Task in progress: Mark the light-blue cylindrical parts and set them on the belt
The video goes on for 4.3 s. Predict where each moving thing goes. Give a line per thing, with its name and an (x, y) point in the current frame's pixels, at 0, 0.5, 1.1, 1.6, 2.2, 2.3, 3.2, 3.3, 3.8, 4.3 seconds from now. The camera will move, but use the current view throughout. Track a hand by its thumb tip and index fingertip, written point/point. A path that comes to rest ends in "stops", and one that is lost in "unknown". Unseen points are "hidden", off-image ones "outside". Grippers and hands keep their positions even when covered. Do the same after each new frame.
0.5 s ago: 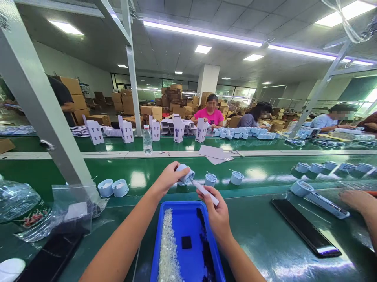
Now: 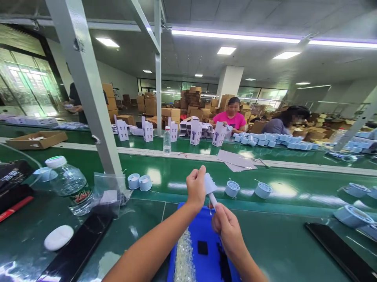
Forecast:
white marker pen: (213, 201) (213, 205) (205, 210) (223, 218) (222, 217) (221, 217) (217, 218) (217, 220) (214, 218) (215, 222)
light-blue cylindrical part: (209, 184) (192, 181) (197, 184) stops
light-blue cylindrical part: (145, 183) (145, 183) (163, 181) (183, 185) (185, 175) (185, 175) (185, 175) (185, 176) (187, 176) (189, 179)
left hand: (206, 168)/(202, 181) (197, 185)/(193, 175) (160, 188)/(165, 181) (182, 188)/(185, 180) (189, 172)/(185, 167) (189, 172)/(185, 167) (190, 174)/(187, 168) (191, 174)/(187, 169) stops
right hand: (217, 204)/(209, 210) (210, 204)/(212, 205) (205, 207)/(203, 209) (219, 211)/(226, 220) (218, 211)/(224, 220) (217, 211)/(223, 220) (213, 212)/(218, 221) (211, 213)/(217, 222) (208, 210)/(214, 221) (205, 210)/(219, 226)

